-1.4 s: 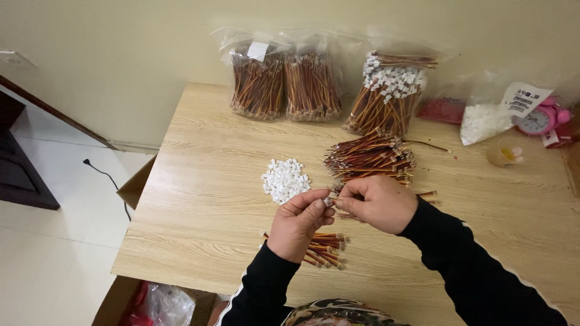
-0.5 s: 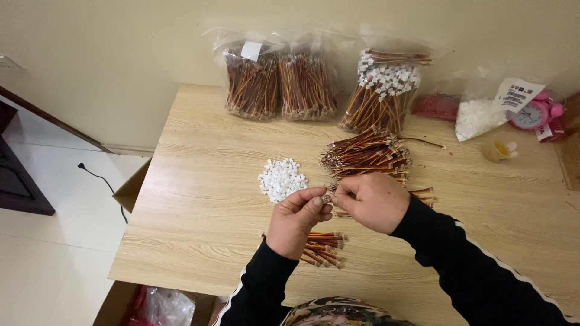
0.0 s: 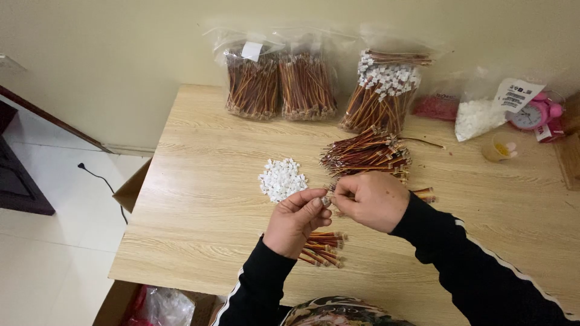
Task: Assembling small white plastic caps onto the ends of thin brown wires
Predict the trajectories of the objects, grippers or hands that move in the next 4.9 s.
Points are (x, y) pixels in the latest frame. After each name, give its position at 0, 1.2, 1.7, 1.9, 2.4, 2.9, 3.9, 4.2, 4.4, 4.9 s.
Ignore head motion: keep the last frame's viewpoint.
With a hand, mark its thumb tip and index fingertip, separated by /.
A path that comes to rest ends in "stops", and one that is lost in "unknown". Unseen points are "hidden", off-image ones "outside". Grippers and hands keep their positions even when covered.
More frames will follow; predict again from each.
small white plastic cap: (325, 201) (323, 194) (322, 191) (320, 190) (321, 189) (323, 190) stops
left hand: (320, 202)/(324, 194) (318, 197)/(320, 189) (316, 193)/(317, 186) (314, 191)/(315, 184) (317, 190)/(317, 184) (319, 193)/(319, 186) stops
right hand: (336, 200)/(345, 205) (338, 196)/(335, 197) stops

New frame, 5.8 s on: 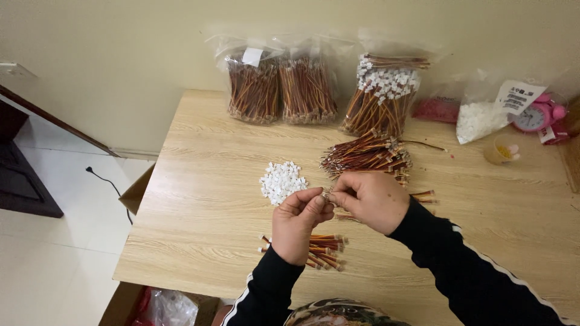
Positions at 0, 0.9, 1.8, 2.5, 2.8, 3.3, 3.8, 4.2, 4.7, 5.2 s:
small white plastic cap: (324, 196) (324, 195) (316, 183) (314, 182) (317, 183) (323, 184) (311, 185) (308, 188) (310, 188) (307, 195)
thin brown and orange wire: (330, 197) (330, 196) (323, 184) (316, 183) (319, 186) (326, 185) (312, 186) (310, 190) (313, 190) (309, 197)
left hand: (320, 199)/(321, 191) (321, 199)/(322, 192) (313, 185)/(315, 178) (310, 184)/(313, 176) (312, 183)/(315, 175) (319, 186)/(321, 178) (307, 188)/(308, 180) (302, 190)/(306, 183) (305, 191)/(309, 183) (300, 193)/(304, 188)
right hand: (333, 196)/(335, 197) (331, 197)/(342, 203) (325, 182)/(336, 189) (316, 181)/(325, 197) (322, 188)/(324, 192) (330, 186)/(328, 191) (314, 188)/(316, 190) (311, 192)/(318, 195) (317, 191)/(322, 200) (308, 197)/(311, 202)

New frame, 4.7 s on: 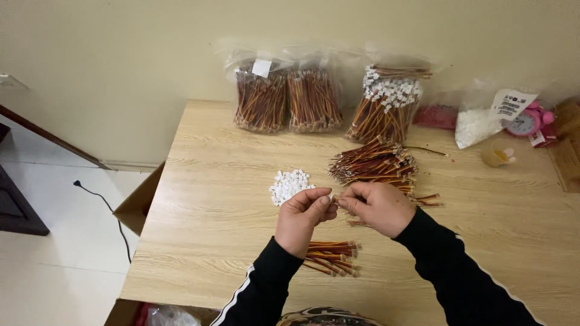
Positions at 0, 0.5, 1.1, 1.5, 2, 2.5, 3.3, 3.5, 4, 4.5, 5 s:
small white plastic cap: (331, 197) (329, 205) (321, 203) (319, 203) (318, 208) (292, 239) hidden hidden hidden hidden hidden
thin brown and orange wire: (336, 199) (333, 206) (325, 204) (322, 204) (320, 210) (319, 242) hidden hidden hidden hidden hidden
left hand: (326, 200)/(328, 192) (322, 203)/(325, 198) (316, 201)/(320, 198) (313, 201)/(317, 198) (312, 208)/(316, 205) (287, 242)/(289, 240) (290, 247)/(292, 241) (292, 247)/(294, 242) (292, 247)/(294, 241) (294, 248)/(296, 243) (296, 250)/(299, 244)
right hand: (341, 200)/(345, 208) (334, 206)/(337, 211) (327, 203)/(333, 209) (324, 204)/(327, 210) (320, 209)/(323, 213) (393, 225)/(395, 227) (391, 218)/(395, 213) (394, 217)/(396, 218) (441, 229)/(435, 218) (427, 228)/(430, 222) (419, 232)/(426, 234)

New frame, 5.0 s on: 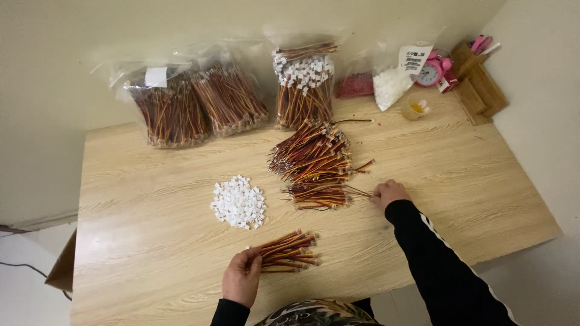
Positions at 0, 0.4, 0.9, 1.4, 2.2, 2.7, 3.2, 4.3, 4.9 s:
thin brown and orange wire: (361, 191) (371, 161) (294, 201) (276, 228) (296, 195) (292, 190) (301, 190) (284, 207) (280, 210)
left hand: (258, 258)/(260, 251) (256, 249)/(257, 241) (289, 202)/(281, 176) (287, 204)/(293, 200) (275, 215)/(278, 222) (286, 189)/(298, 192) (291, 203)/(294, 209) (277, 214)/(275, 218) (273, 212)/(274, 214)
right hand: (370, 198)/(377, 197) (393, 165)/(391, 162) (301, 197)/(303, 193) (290, 191)/(287, 184) (315, 169)/(324, 183) (296, 180)/(300, 190) (309, 171)/(313, 182) (289, 203)/(294, 202) (281, 208)/(284, 211)

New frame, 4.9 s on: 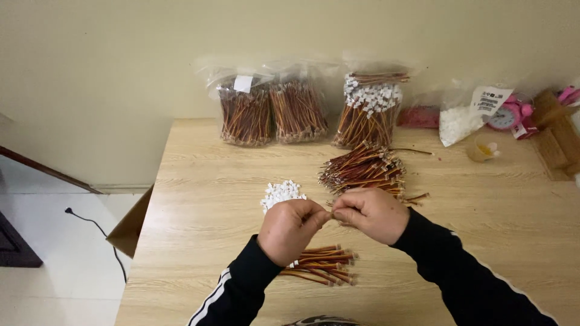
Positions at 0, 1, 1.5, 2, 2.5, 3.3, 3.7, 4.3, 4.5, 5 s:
thin brown and orange wire: (332, 215) (326, 258) (344, 238) (331, 226) (322, 222) (322, 229) (317, 231) (318, 230) stops
small white plastic cap: hidden hidden hidden (301, 224) (305, 225) (312, 228) (309, 229) (311, 230) stops
left hand: (325, 214)/(325, 217) (297, 261)/(294, 255) (299, 238)/(294, 232) (307, 230)/(302, 221) (313, 237)/(311, 217) (302, 228)/(309, 219) (302, 229)/(307, 222) (304, 231)/(309, 222) (305, 232)/(310, 223) (310, 231)/(314, 222)
right hand: (332, 213)/(334, 217) (326, 264)/(329, 268) (347, 237)/(349, 244) (335, 224)/(339, 233) (324, 222)/(332, 232) stops

